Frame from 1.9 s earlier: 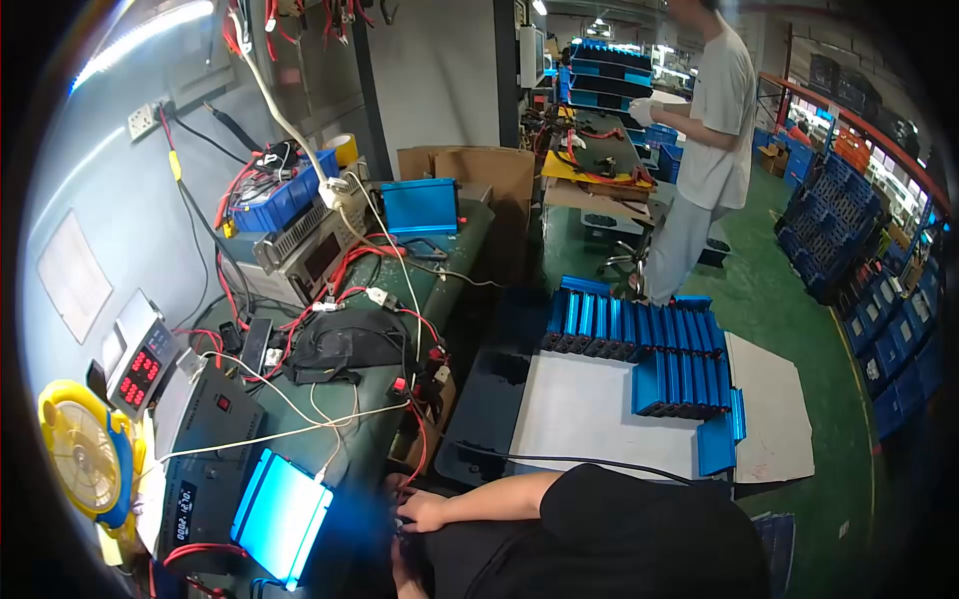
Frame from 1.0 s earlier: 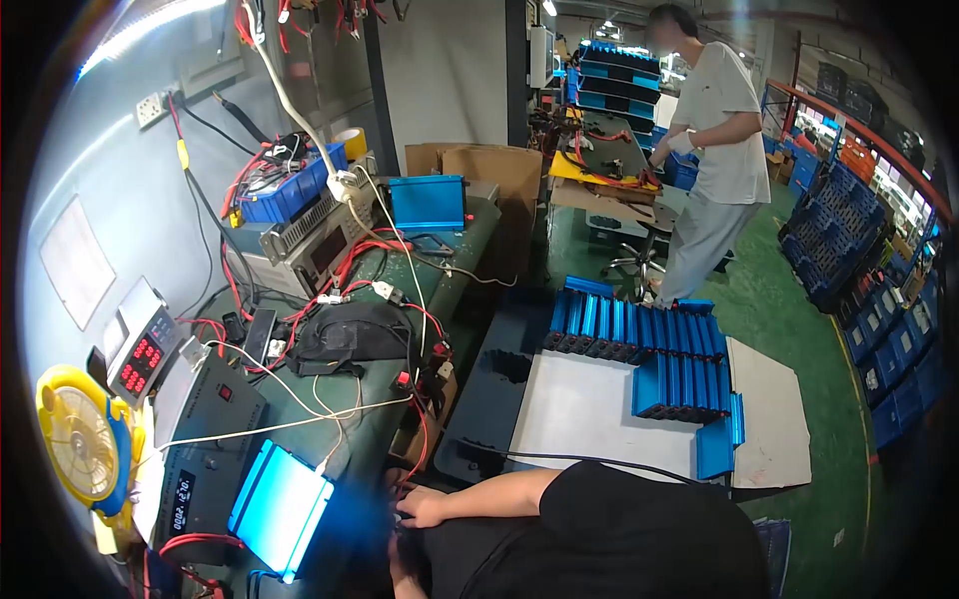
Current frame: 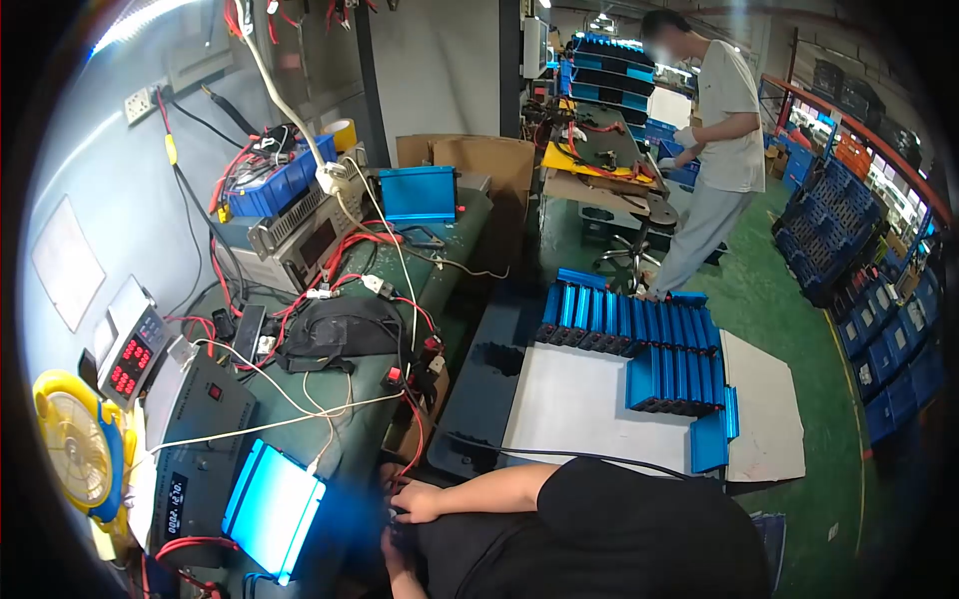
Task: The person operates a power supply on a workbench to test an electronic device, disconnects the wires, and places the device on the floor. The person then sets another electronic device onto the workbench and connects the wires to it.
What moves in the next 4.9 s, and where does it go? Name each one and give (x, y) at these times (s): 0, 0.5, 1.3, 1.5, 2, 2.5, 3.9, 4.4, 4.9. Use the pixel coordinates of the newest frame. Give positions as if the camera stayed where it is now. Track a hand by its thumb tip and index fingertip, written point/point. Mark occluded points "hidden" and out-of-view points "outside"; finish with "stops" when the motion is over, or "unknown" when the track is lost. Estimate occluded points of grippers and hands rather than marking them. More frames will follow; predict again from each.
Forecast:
white plug with red wires: (393, 512) (388, 519) (384, 525) (385, 523) (388, 520) (390, 517) (380, 532) (391, 514) (388, 517)
left hand: (386, 525)/(398, 516) (385, 525)/(396, 518) (381, 535)/(369, 533) (381, 528)/(369, 529) (383, 525)/(388, 526) (371, 521)/(395, 519) (395, 541)/(386, 529) (376, 523)/(398, 522) (380, 529)/(387, 517)
right hand: (399, 520)/(397, 508) (394, 526)/(394, 514) (385, 530)/(392, 521) (388, 528)/(395, 518) (392, 527)/(397, 516) (396, 523)/(401, 511) (387, 536)/(393, 526) (396, 520)/(399, 509) (394, 528)/(391, 514)

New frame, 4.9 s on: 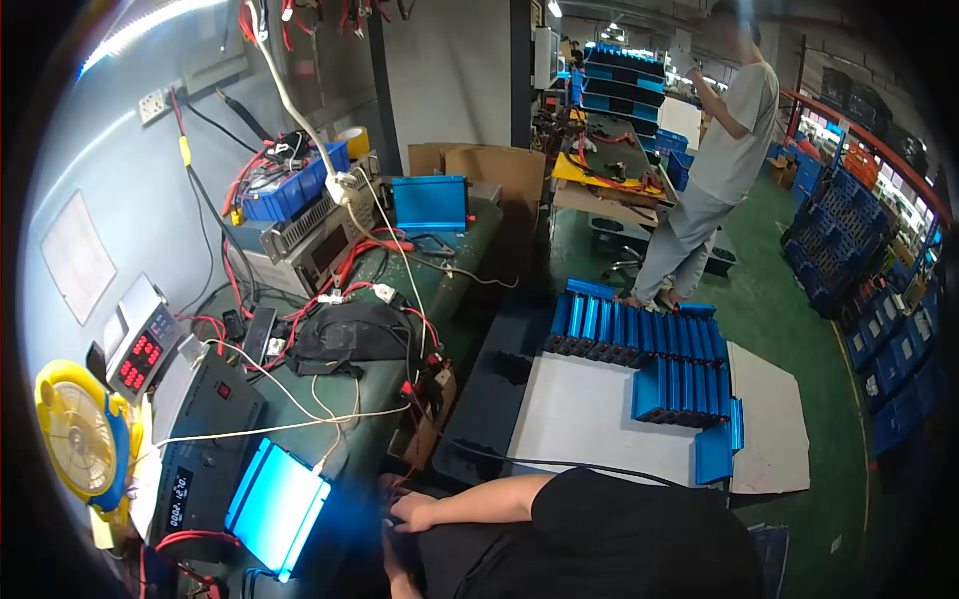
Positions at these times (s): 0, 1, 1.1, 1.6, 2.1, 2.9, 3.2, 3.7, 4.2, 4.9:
left hand: (382, 531)/(390, 520) (385, 528)/(395, 515) (387, 522)/(397, 510) (403, 539)/(393, 530) (388, 531)/(395, 522) (387, 529)/(395, 524) stops

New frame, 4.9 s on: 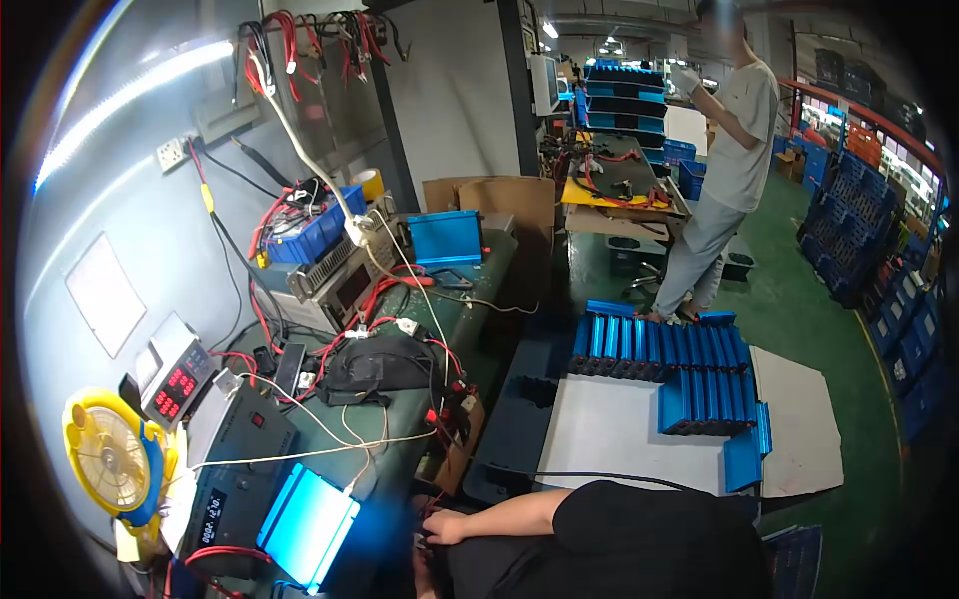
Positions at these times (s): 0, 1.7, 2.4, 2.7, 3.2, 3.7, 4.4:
left hand: (412, 545)/(422, 538) (446, 555)/(458, 546) (411, 547)/(425, 549) (412, 543)/(429, 549) (410, 549)/(423, 555) (413, 547)/(427, 551) (419, 547)/(431, 549)

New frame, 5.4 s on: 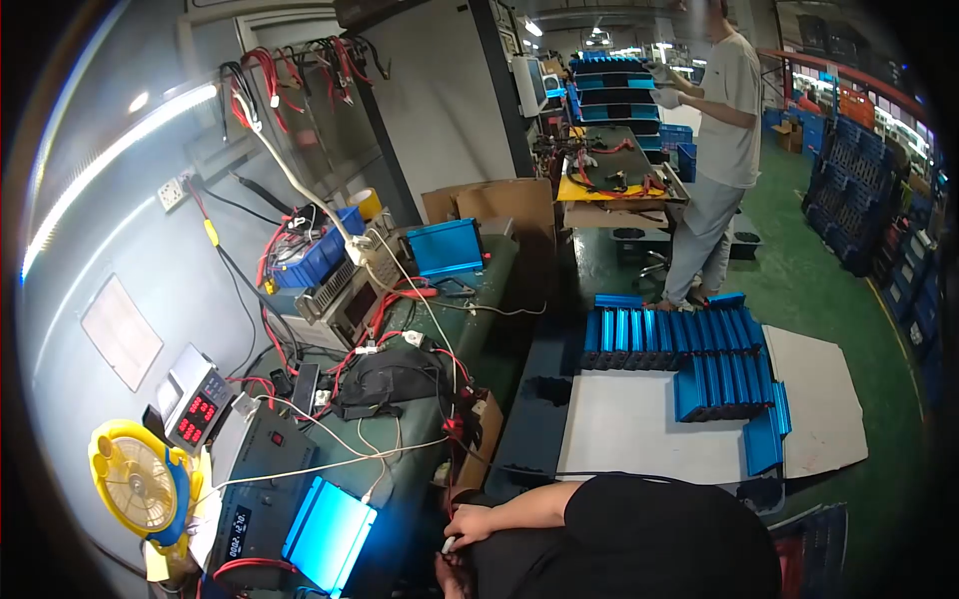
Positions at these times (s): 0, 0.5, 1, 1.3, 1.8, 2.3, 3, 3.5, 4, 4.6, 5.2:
left hand: (443, 556)/(450, 558) (473, 551)/(482, 551) (464, 543)/(476, 549) (454, 540)/(469, 547) (439, 549)/(458, 555) (436, 545)/(452, 553) (434, 545)/(452, 555) (431, 546)/(453, 554) (438, 549)/(453, 546) (431, 548)/(451, 555) (428, 551)/(448, 556)

